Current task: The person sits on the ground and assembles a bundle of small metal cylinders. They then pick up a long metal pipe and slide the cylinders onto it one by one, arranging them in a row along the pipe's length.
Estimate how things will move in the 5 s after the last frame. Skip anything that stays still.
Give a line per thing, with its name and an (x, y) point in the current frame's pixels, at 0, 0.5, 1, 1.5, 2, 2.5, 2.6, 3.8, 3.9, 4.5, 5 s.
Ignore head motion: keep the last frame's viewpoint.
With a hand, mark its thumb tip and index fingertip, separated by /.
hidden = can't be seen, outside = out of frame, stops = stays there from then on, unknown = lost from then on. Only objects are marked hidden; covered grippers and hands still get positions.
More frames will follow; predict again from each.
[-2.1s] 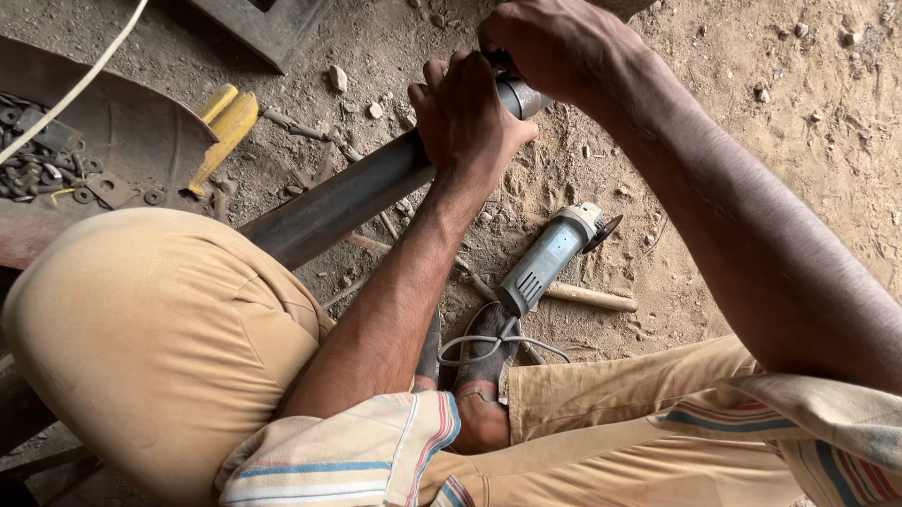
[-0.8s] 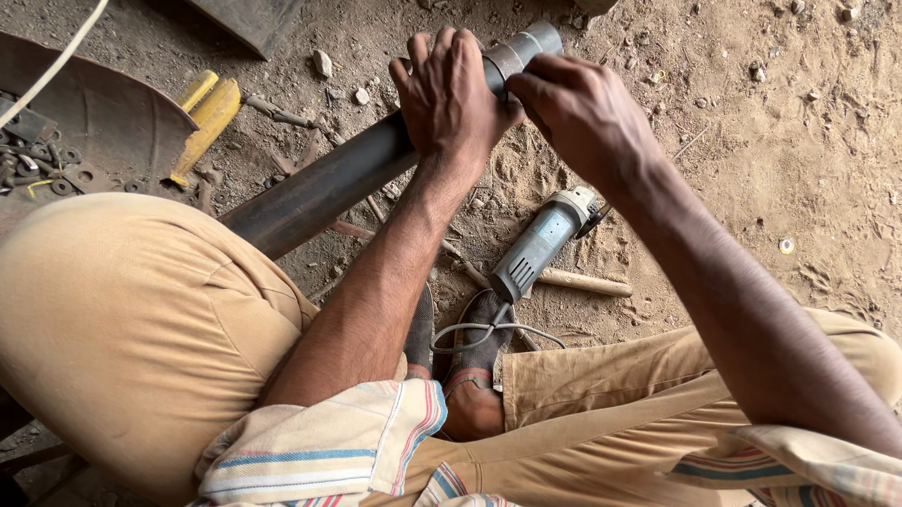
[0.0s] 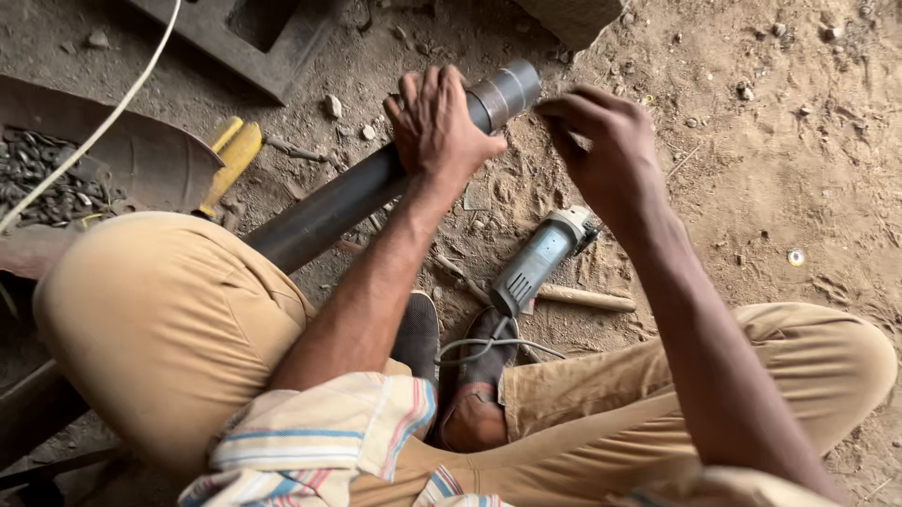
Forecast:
long dark metal pipe: (338, 204) (316, 204) (327, 203) (340, 208) (351, 210) (351, 212) (352, 213) (350, 206) (345, 203) (316, 211) (314, 213)
short metal ring sleeve: (488, 104) (490, 100) (490, 100) (494, 99) (502, 98) (501, 98) (502, 100) (492, 100) (492, 98) (461, 113) (460, 115)
left hand: (493, 141)/(447, 71) (460, 154)/(425, 126) (452, 139)/(436, 79) (512, 124)/(463, 59) (513, 117)/(465, 79) (516, 120)/(464, 82) (517, 121)/(463, 80) (516, 122)/(465, 63) (513, 125)/(467, 68) (485, 132)/(447, 85) (485, 127)/(456, 85)
right hand: (546, 127)/(538, 120) (661, 251)/(664, 235) (641, 245)/(641, 233) (605, 157)/(603, 143) (488, 57)/(482, 58) (491, 64)/(485, 65) (492, 66)/(485, 67) (574, 123)/(570, 118) (592, 176)/(586, 169) (565, 271)/(560, 260) (553, 265)/(550, 257)

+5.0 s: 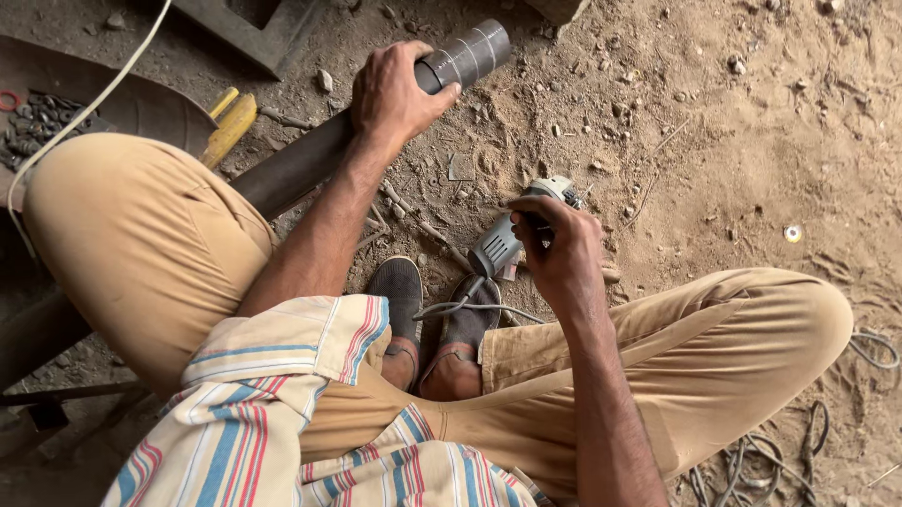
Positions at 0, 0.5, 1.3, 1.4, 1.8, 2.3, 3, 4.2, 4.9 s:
long dark metal pipe: (296, 168) (299, 166) (293, 168) (294, 166) (303, 162) (312, 166) (321, 175) (309, 178) (356, 137)
short metal ring sleeve: (431, 75) (434, 73) (429, 75) (431, 77) (438, 70) (446, 70) (460, 75) (445, 76) (450, 75)
left hand: (457, 87)/(428, 46) (456, 90)/(427, 45) (449, 92)/(429, 67) (449, 91)/(427, 62) (454, 94)/(432, 61) (465, 76)/(430, 44) (473, 98)/(419, 52) (469, 85)/(427, 61) (454, 81)/(429, 49)
right hand: (516, 213)/(513, 206) (515, 218)/(509, 210) (502, 222)/(497, 212) (500, 223)/(497, 213) (524, 213)/(522, 193) (465, 52)/(465, 49) (444, 40)/(438, 35) (458, 79)/(442, 69) (487, 124)/(492, 109)

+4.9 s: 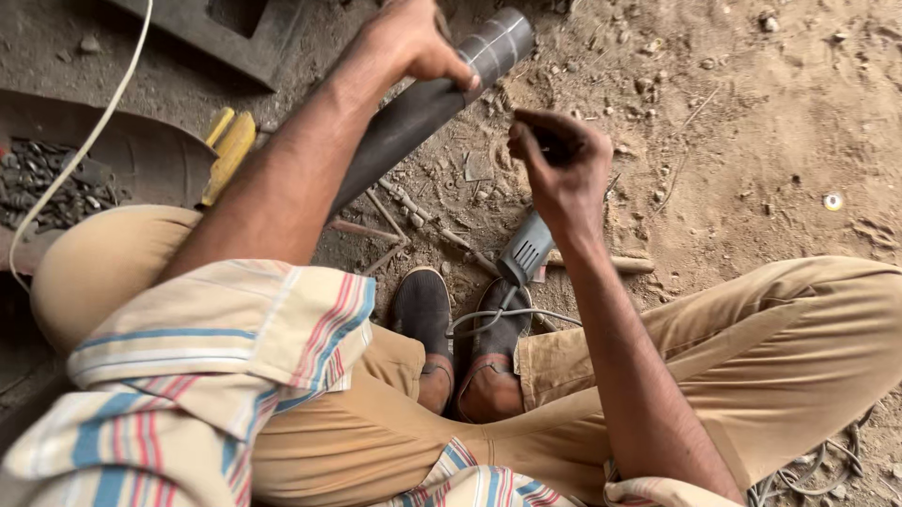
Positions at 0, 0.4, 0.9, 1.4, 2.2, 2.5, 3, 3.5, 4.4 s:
long dark metal pipe: (369, 152) (376, 152) (389, 148) (384, 150) (379, 154) (372, 157) (345, 162) stops
small white chalk piece: hidden (471, 89) (468, 82) (468, 88) (476, 109) (485, 130) (462, 127) (446, 125) (446, 117)
left hand: (472, 82)/(439, 46) (477, 88)/(454, 68) (478, 87)/(450, 63) (474, 90)/(454, 65) (469, 97)/(446, 76) (460, 108)/(438, 88) (457, 85)/(429, 66) (450, 89)/(420, 41) (444, 89)/(419, 45)
right hand: (517, 132)/(521, 114) (477, 101)/(483, 92) (466, 97)/(467, 88) (466, 108)/(468, 98) (472, 126)/(474, 119) (477, 133)/(482, 122) (469, 136)/(471, 126) (457, 127)/(447, 129) (456, 122)/(445, 123)

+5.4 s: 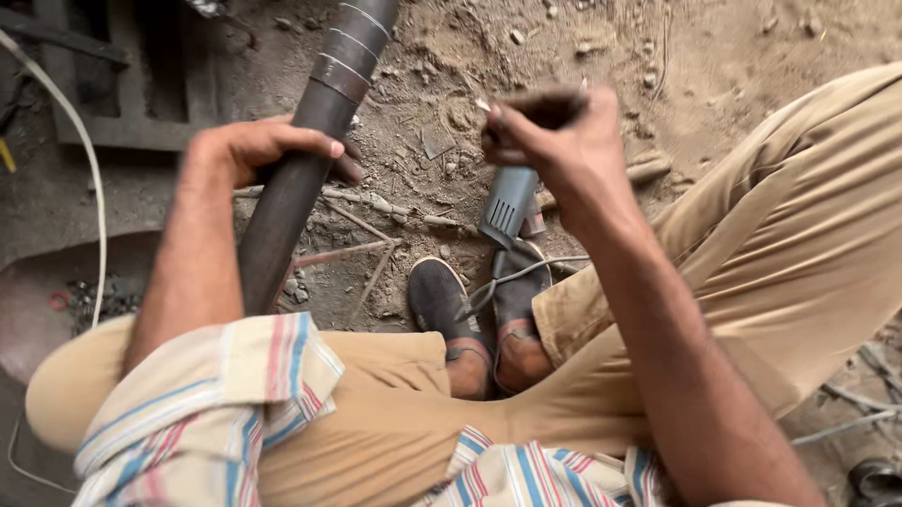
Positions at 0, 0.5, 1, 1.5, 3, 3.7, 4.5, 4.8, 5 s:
long dark metal pipe: (279, 218) (301, 194) (274, 249) (288, 241) (300, 232) (302, 236) (285, 244) (296, 225) (300, 221)
short metal ring sleeve: (338, 79) (338, 79) (340, 63) (340, 59) (343, 53) (360, 44) stops
small white chalk piece: (483, 106) (482, 129) (457, 137) hidden hidden hidden hidden hidden hidden
left hand: (337, 151)/(343, 138) (346, 146)/(314, 119) (377, 78)/(299, 38) (387, 69)/(321, 45) (384, 57)/(322, 48) (377, 71)/(325, 44) (371, 113)/(337, 104) (366, 111)/(325, 87) (356, 103)/(309, 61)
right hand: (496, 109)/(495, 99) (494, 134)/(494, 125) (470, 143)/(474, 127) (363, 44)/(368, 41) (337, 53)/(325, 43) (359, 79)/(362, 69) (508, 105)/(506, 94) (528, 125)/(526, 102) (518, 123)/(518, 102)

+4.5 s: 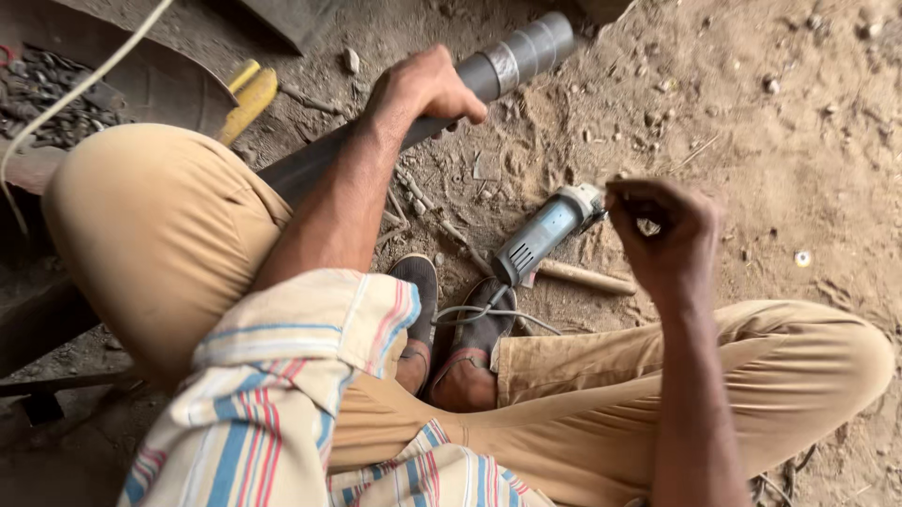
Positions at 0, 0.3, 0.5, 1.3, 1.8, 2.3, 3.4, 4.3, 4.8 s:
long dark metal pipe: (307, 166) (328, 157) (332, 156) (344, 166) (349, 170) (351, 170) (345, 171) (311, 162) (305, 166)
short metal ring sleeve: (500, 68) (500, 68) (500, 68) (509, 62) (517, 65) (516, 63) (508, 63) (476, 72) (470, 73)
left hand: (467, 116)/(437, 88) (458, 110)/(441, 69) (452, 99)/(446, 42) (519, 85)/(477, 52) (523, 81)/(476, 46) (527, 82)/(473, 44) (497, 57)/(479, 46) (484, 98)/(446, 44) (478, 95)/(447, 49)
right hand: (612, 188)/(615, 180) (611, 210)/(618, 193) (610, 204)/(615, 190) (534, 22)/(530, 3) (502, 32)/(492, 25) (498, 33)/(485, 20) (524, 62)/(513, 55) (595, 246)/(594, 235) (583, 240)/(583, 235)

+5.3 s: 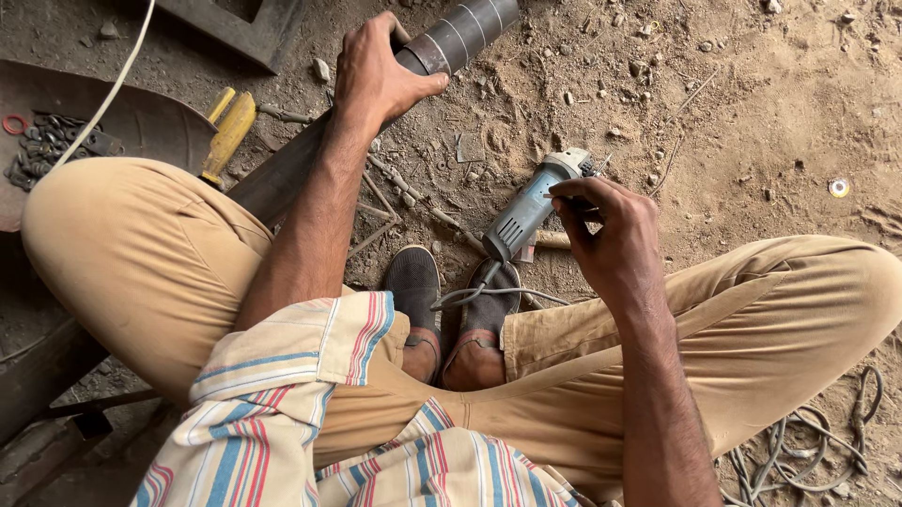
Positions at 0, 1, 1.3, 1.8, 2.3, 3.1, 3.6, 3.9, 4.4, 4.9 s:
long dark metal pipe: (282, 176) (280, 176) (291, 170) (289, 175) (292, 175) (292, 175) (302, 173) (308, 174) (319, 174) (322, 174)
short metal ring sleeve: (426, 59) (433, 55) (433, 55) (437, 55) (440, 51) (441, 52) (443, 51) (448, 50) (455, 47) (458, 47)
left hand: (434, 77)/(397, 36) (407, 112)/(379, 80) (420, 109)/(380, 48) (451, 76)/(408, 24) (456, 75)/(411, 26) (452, 81)/(405, 29) (454, 81)/(408, 30) (456, 78)/(412, 31) (462, 76)/(418, 40) (461, 73)/(411, 32)
right hand: (555, 202)/(554, 196) (559, 203)/(558, 195) (569, 205)/(565, 196) (557, 201)/(556, 194) (551, 203)/(549, 196) (554, 204)/(552, 196) (551, 133)/(553, 117) (485, 29)/(483, 18) (431, 4)/(427, 11) (425, 11)/(418, 11)

